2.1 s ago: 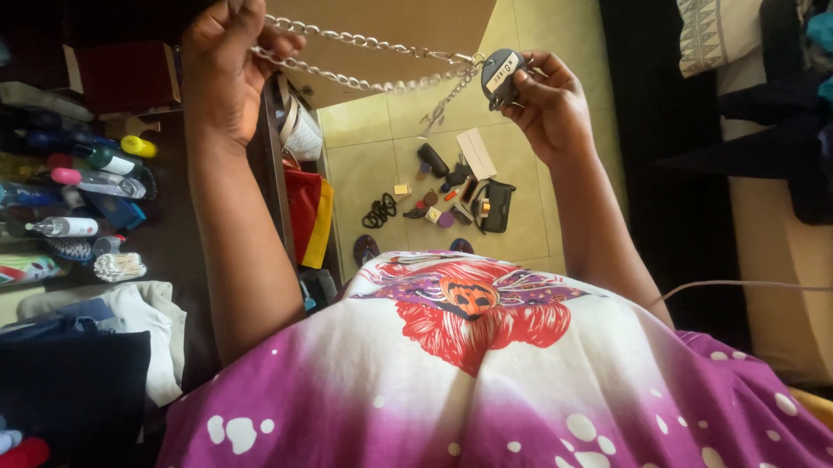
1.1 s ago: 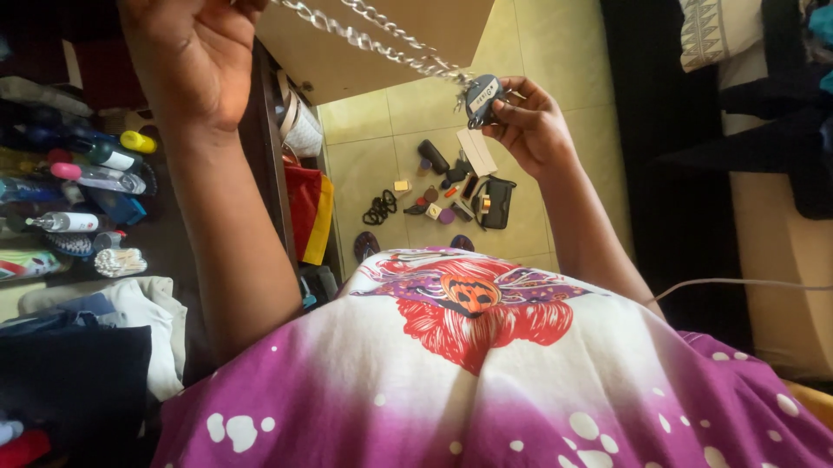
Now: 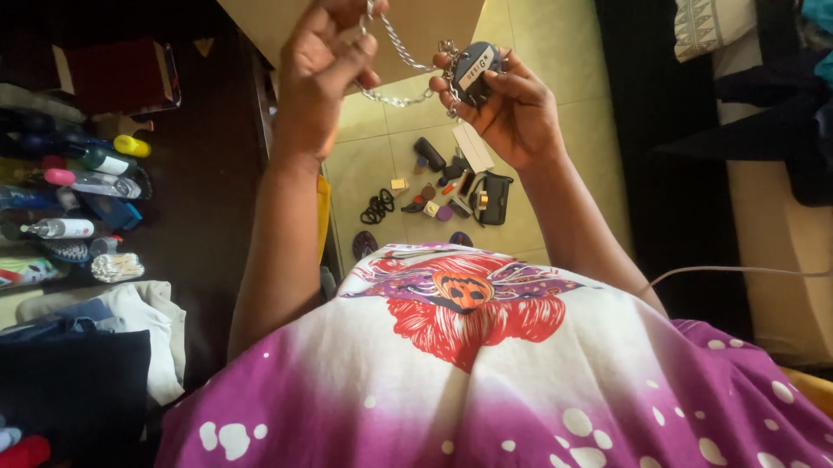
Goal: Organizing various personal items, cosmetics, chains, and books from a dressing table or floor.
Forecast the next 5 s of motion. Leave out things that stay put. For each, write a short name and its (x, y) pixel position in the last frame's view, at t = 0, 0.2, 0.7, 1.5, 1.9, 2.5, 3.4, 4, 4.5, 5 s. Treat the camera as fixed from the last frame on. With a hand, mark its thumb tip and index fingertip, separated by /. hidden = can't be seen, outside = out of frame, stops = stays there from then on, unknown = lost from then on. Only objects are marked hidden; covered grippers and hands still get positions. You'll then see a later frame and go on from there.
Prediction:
silver chain necklace with cross pendant and round dark tag: (445, 78) (450, 74) (463, 70) (457, 73) (462, 64) (451, 69) (415, 77) (424, 105) (413, 99) (414, 107)
left hand: (370, 40)/(368, 7) (413, 64)/(415, 36) (451, 115)/(441, 103) (340, 14)/(366, 6) (385, 37)/(393, 7) (427, 87)/(447, 26) (406, 53)/(396, 77) (414, 67)/(398, 89) (403, 56)/(390, 84) (406, 62)/(397, 86)
right hand: (491, 74)/(479, 51) (488, 74)/(480, 42) (509, 56)/(470, 23) (513, 84)/(512, 50) (502, 96)/(498, 30) (477, 90)/(473, 33) (446, 93)/(453, 45) (459, 74)/(455, 68) (451, 103)/(449, 84) (447, 89)/(447, 60)

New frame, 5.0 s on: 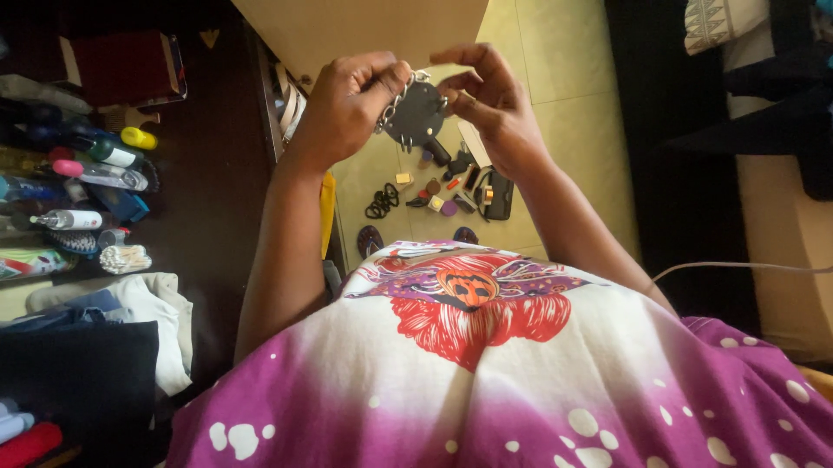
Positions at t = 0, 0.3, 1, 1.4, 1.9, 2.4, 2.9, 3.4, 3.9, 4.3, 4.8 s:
silver chain necklace with cross pendant and round dark tag: (413, 110) (396, 111) (373, 96) (368, 88) (361, 67) (357, 60) (356, 61) (391, 92) (386, 104) (378, 112) (404, 109)
left hand: (404, 67)/(396, 90) (393, 63)/(381, 91) (358, 45)/(340, 84) (352, 44)/(335, 85) (324, 32)/(308, 71) (312, 24)/(293, 69) (318, 31)/(302, 70) (242, 7)/(286, 17) (238, 19)/outside (273, 21)/outside (361, 45)/outside
right hand: (446, 92)/(446, 62) (446, 112)/(429, 103) (459, 119)/(431, 74) (440, 112)/(438, 90) (472, 92)/(477, 83) (475, 74)/(473, 62) (476, 74)/(472, 27) (484, 68)/(481, 46) (483, 73)/(480, 60) (474, 84)/(476, 82) (439, 95)/(428, 76)

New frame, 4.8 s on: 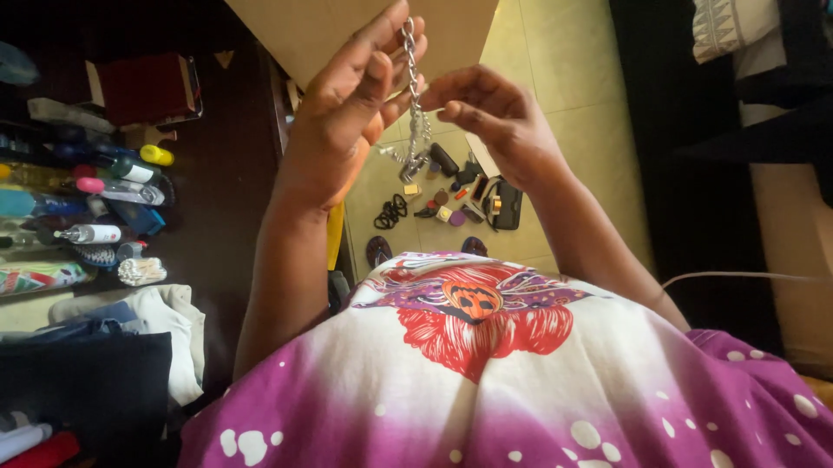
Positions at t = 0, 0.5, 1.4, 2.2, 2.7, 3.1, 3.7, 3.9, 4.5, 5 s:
silver chain necklace with cross pendant and round dark tag: (415, 124) (419, 94) (457, 143) (502, 135) (479, 117) (483, 124) (543, 67) (546, 64) (544, 74) (530, 131)
left hand: (376, 64)/(399, 9) (399, 73)/(385, 42) (460, 107)/(451, 90) (486, 93)/(474, 92) (467, 78)/(457, 74) (463, 86)/(459, 83) (518, 77)/(522, 68) (516, 82)/(526, 68) (506, 154)/(510, 151) (507, 166)/(509, 165)
right hand: (449, 109)/(438, 90) (458, 81)/(448, 75) (458, 120)/(470, 112) (517, 84)/(513, 76) (525, 69)/(525, 66) (511, 76)/(507, 68) (514, 85)/(525, 73) (539, 87)/(543, 74) (544, 105)/(547, 99) (532, 154)/(534, 154)

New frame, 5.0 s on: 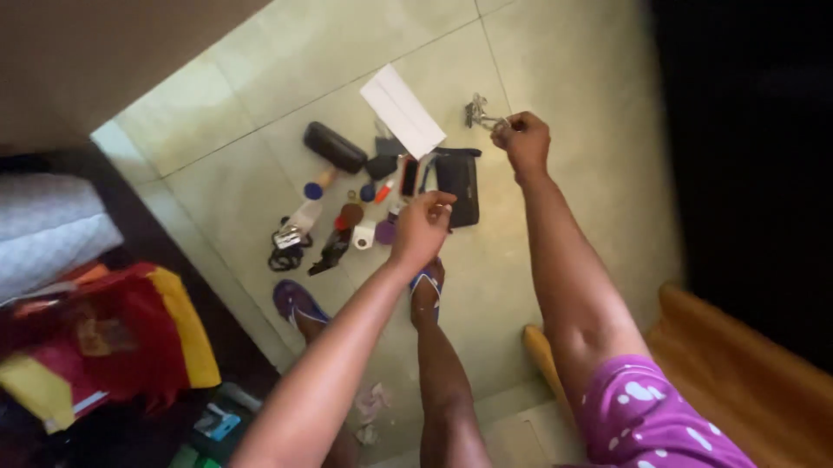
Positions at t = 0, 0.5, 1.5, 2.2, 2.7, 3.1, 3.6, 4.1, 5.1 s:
silver chain necklace with cross pendant and round dark tag: (482, 114) (466, 123) stops
left hand: (447, 204)/(452, 197) (458, 212)/(460, 202) outside outside outside outside outside outside outside
right hand: (500, 124)/(502, 123) (501, 141)/(505, 134) outside outside outside outside outside unknown

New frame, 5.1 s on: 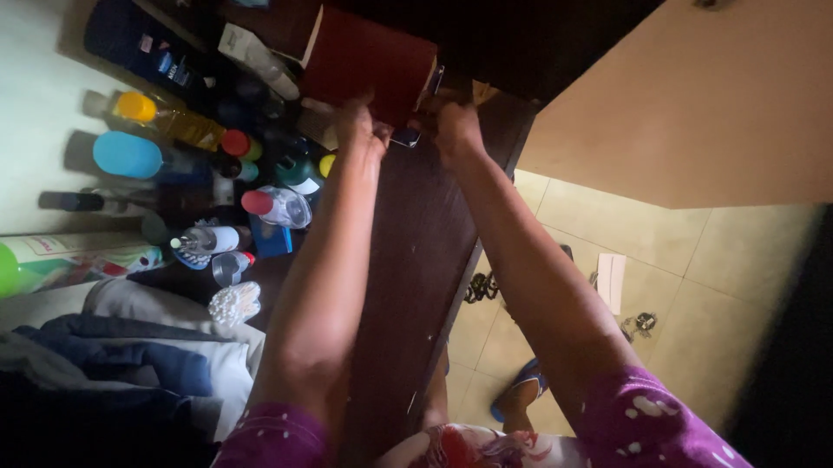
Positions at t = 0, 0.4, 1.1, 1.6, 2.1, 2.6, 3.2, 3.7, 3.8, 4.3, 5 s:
dark red book: (368, 65) (368, 69) (361, 60) (364, 56) (366, 50) (411, 101) (534, 190) (736, 316) (765, 358) (788, 405) outside
colourful printed flyer: hidden hidden hidden hidden hidden hidden hidden hidden hidden (740, 360) (793, 397)
left hand: (365, 100)/(370, 100) (362, 110)/(372, 107) (358, 103)/(368, 99) (353, 114)/(365, 99) (372, 84)/(375, 77) (410, 161)/(391, 144) (493, 243)/(486, 226) (689, 364)/(655, 327) (723, 384)/(678, 354) (767, 406)/(738, 405) (755, 384)/(734, 392)
right hand: (437, 102)/(430, 91) (423, 94)/(419, 91) (418, 86)/(416, 87) (416, 83)/(420, 80) (412, 78)/(419, 76) (457, 160)/(460, 157) (561, 222)/(547, 221) (694, 317)/(655, 293) (706, 338)/(656, 318) (724, 382)/(678, 357) (766, 418)/(713, 369)

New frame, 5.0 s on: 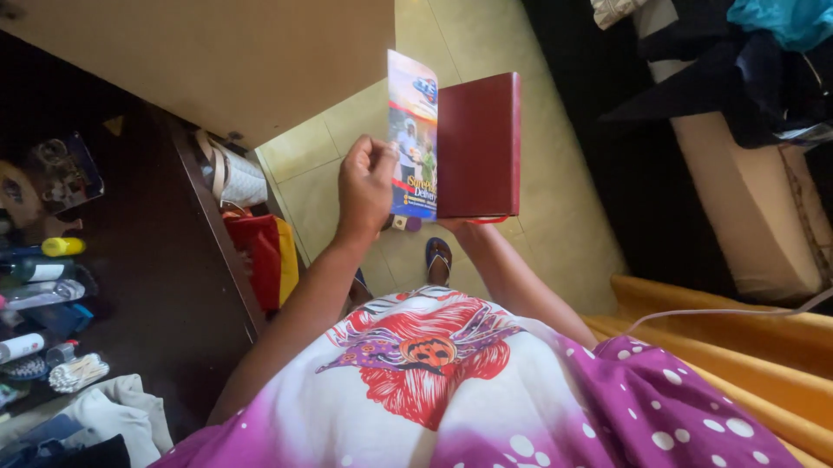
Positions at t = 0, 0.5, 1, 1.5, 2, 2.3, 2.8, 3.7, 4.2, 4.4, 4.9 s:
dark red book: (478, 147) (495, 145) (494, 150) (478, 151) (472, 142) (493, 128) (532, 109) (492, 109) (469, 124) (466, 131) (460, 137)
colourful printed flyer: (413, 137) (421, 140) (458, 154) (420, 149) (367, 150) (310, 141) (335, 146) (417, 147) (424, 156) (425, 162) (429, 170)
left hand: (394, 146)/(392, 159) (393, 156)/(393, 164) (454, 140)/(426, 133) (415, 155)/(409, 156) (347, 159)/(349, 160) (294, 153)/(295, 154) (319, 158)/(321, 156) (409, 155)/(407, 153) (421, 166)/(418, 164) (424, 171)/(419, 169) (428, 180)/(425, 179)
right hand: (452, 148)/(417, 146) (468, 151)/(435, 147) (453, 154)/(436, 166) (452, 156)/(433, 148) (449, 164)/(445, 152) (445, 161)/(448, 145) (515, 118)/(478, 124) (504, 113)/(505, 109) (475, 128)/(482, 123) (472, 134)/(478, 127) (475, 144)/(477, 134)

